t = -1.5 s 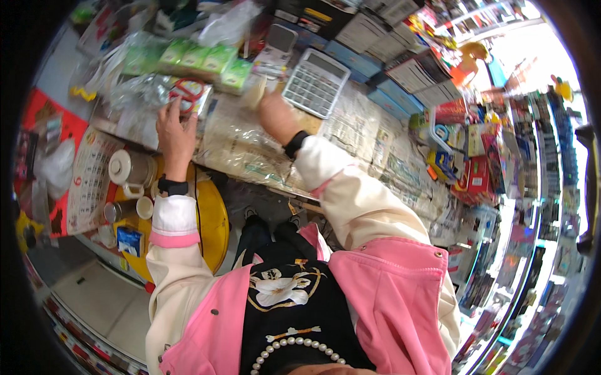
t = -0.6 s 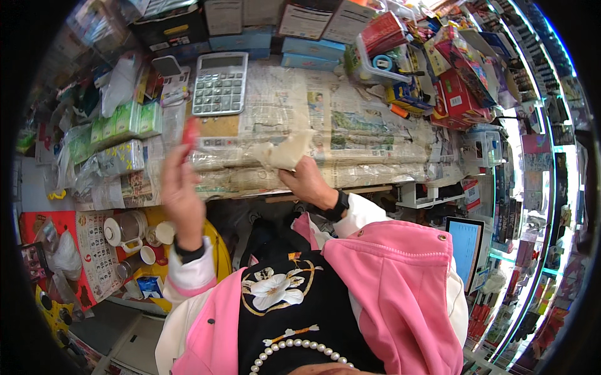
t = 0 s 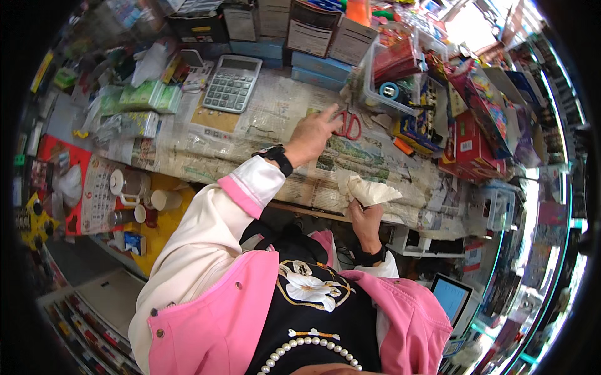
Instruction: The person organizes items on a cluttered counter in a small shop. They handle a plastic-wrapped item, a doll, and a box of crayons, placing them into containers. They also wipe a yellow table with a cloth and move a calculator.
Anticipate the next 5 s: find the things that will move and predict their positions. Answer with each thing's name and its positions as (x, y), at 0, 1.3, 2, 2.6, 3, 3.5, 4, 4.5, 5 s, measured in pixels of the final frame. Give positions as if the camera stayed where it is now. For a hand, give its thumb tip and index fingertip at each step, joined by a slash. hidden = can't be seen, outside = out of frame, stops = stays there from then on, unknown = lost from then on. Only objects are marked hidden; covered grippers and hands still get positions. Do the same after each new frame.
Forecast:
crumpled off-white cloth: (370, 191) (268, 70) (227, 73) (206, 119) (187, 155) (210, 144) (210, 144) (207, 139) (256, 86)
silver desk calculator: (232, 83) (190, 113) (142, 167) (143, 168) (142, 175) (149, 174) (152, 164) stops
small pen-like tubes: (194, 88) (194, 88) (194, 88) (194, 88) (194, 88) (195, 86) (224, 77) (213, 74) (213, 74)
left hand: (324, 129)/(334, 117) (157, 143)/(168, 137) (125, 204)/(130, 194) (125, 205)/(131, 195) (126, 211)/(131, 201) (132, 209)/(138, 200) (131, 197)/(137, 189) stops
right hand: (352, 198)/(352, 188) (267, 94)/(265, 89) (234, 91)/(230, 88) (210, 131)/(205, 127) (197, 153)/(197, 139) (200, 94)/(203, 87) (223, 72)/(230, 76) (217, 143)/(213, 142) (262, 84)/(260, 83)

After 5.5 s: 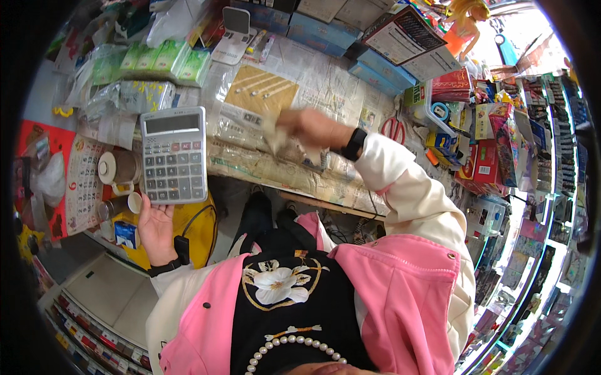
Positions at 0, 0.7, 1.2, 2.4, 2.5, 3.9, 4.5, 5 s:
crumpled off-white cloth: (275, 133) (285, 123) (225, 152) (345, 97) (341, 103) (361, 195) (369, 206) (386, 202)
silver desk calculator: (174, 156) (181, 208) (164, 225) (179, 192) (181, 192) (226, 147) (245, 151) (282, 166)
left hand: (142, 197)/(148, 185) (164, 256)/(167, 243) (154, 269)/(156, 258) (151, 236)/(158, 222) (152, 234)/(158, 221) (179, 173)/(191, 163) (198, 181)/(209, 171) (240, 200)/(252, 188)
right hand: (294, 115)/(282, 110) (289, 144)/(284, 131) (240, 163)/(228, 158) (336, 117)/(335, 110) (339, 121)/(338, 114) (361, 199)/(361, 194) (375, 219)/(373, 215) (394, 212)/(393, 210)

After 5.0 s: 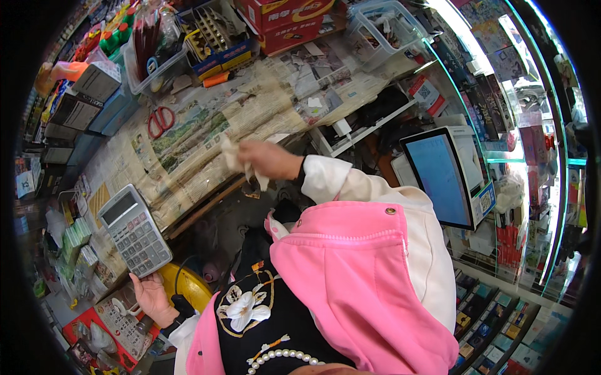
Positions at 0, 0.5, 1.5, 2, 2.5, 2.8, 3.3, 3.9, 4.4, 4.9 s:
crumpled off-white cloth: (235, 157) (303, 60) (318, 98) (319, 96) (310, 110) (295, 157) (275, 205) (218, 198) (232, 227) (230, 203)
silver desk calculator: (135, 232) (149, 207) (152, 193) (152, 198) (154, 196) (149, 211) (149, 235) (147, 252) (146, 272) (146, 280)
wooden drawer: (218, 198) (218, 198) (218, 198) (218, 198) (218, 198) (218, 198) (218, 198) (218, 198) (218, 198) (228, 185)
left hand: (130, 275)/(132, 261) (136, 257)/(139, 243) (137, 241)/(140, 228) (139, 246)/(141, 233) (138, 244)/(141, 230) (136, 257)/(139, 243) (140, 276)/(142, 265) (145, 290)/(145, 279) (152, 309)/(150, 298) (152, 314)/(152, 304)
right hand: (252, 155)/(245, 156) (316, 68)/(310, 61) (321, 100)/(324, 90) (317, 104)/(319, 92) (314, 122)/(306, 114) (305, 153)/(301, 142) (281, 207)/(271, 201) (229, 186)/(228, 180) (231, 219)/(228, 215) (225, 189)/(229, 188)

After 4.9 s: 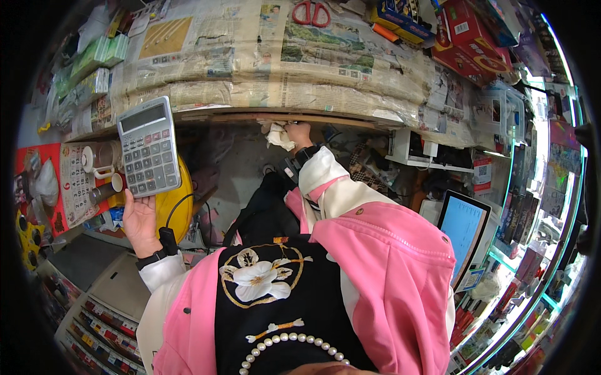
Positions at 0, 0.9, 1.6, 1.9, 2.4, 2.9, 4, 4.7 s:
crumpled off-white cloth: (278, 135) (334, 158) (348, 106) (269, 115) (331, 120) (485, 141) (432, 87) (398, 90)
silver desk calculator: (149, 147) (202, 7) (195, 5) stops
left hand: (125, 191)/(131, 179) (173, 31)/(181, 29) (216, 76)/(226, 66) (279, 147)/(273, 114) (325, 119)/(326, 116) (368, 133)/(370, 120) (387, 126)/(388, 117) (394, 104)/(387, 91)
right hand: (284, 120)/(287, 122) (341, 153)/(337, 149) (355, 97)/(357, 88) (272, 120)/(271, 114) (336, 125)/(335, 119) (485, 141)/(485, 142) (434, 93)/(438, 86) (400, 102)/(404, 93)

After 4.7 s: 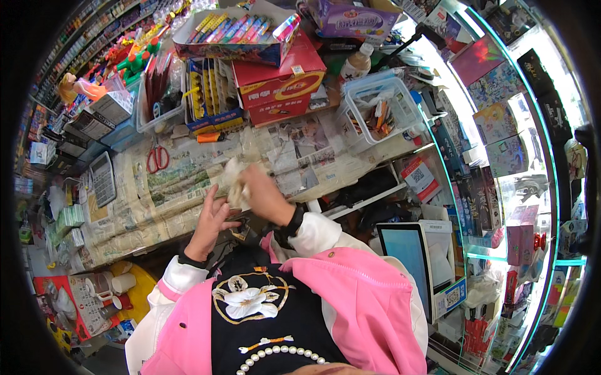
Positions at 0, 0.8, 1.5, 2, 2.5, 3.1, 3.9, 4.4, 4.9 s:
crumpled off-white cloth: (236, 183) (193, 208) (192, 207) (158, 220) (149, 206) (157, 160) (124, 207) (124, 213) (123, 162)
open box of colorful sticks: (237, 34) (239, 35) (240, 26) (241, 28) (250, 28) (175, 93) (155, 173) (153, 179) (155, 116)
left hand: (225, 204)/(226, 191) (196, 209)/(196, 198) (193, 209)/(195, 202) (160, 226)/(159, 211) (148, 208)/(144, 194) (148, 149)/(161, 136) (116, 183)/(135, 174) (117, 189)/(133, 181) (113, 140)/(127, 133)
right hand: (244, 191)/(242, 182) (291, 35)/(295, 32) (284, 37)/(288, 30) (287, 43)/(285, 27) (289, 45)/(294, 32) (203, 123)/(205, 113) (197, 164)/(197, 151) (167, 153)/(168, 158) (152, 138)/(153, 121)

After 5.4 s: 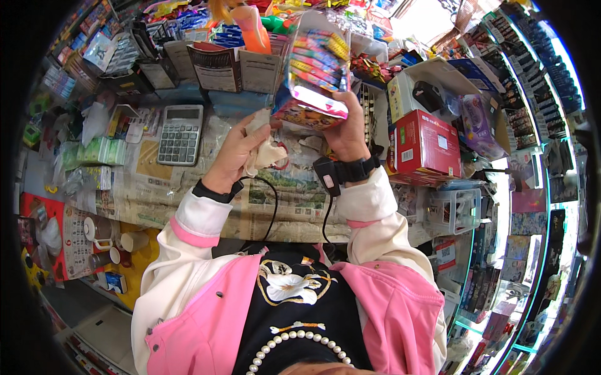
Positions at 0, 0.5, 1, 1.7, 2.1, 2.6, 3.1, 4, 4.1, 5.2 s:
crumpled off-white cloth: (266, 148) (281, 130) (280, 134) (277, 137) (280, 141) (280, 139) (280, 136) stops
open box of colorful sticks: (315, 70) (309, 72) (301, 70) (302, 73) (304, 80) stops
left hand: (269, 126)/(273, 110) (283, 110)/(281, 97) (283, 107)/(274, 95) (275, 110)/(267, 95) (278, 116)/(274, 96) (285, 123)/(273, 87) (281, 119)/(280, 90) stops
right hand: (336, 93)/(326, 87) (328, 76)/(331, 92) (314, 64)/(335, 52) (316, 52)/(331, 47) (302, 61)/(312, 46) (306, 55)/(310, 44) (298, 31)/(300, 27) (298, 37)/(303, 36) (299, 37)/(303, 36) (306, 41)/(305, 38)

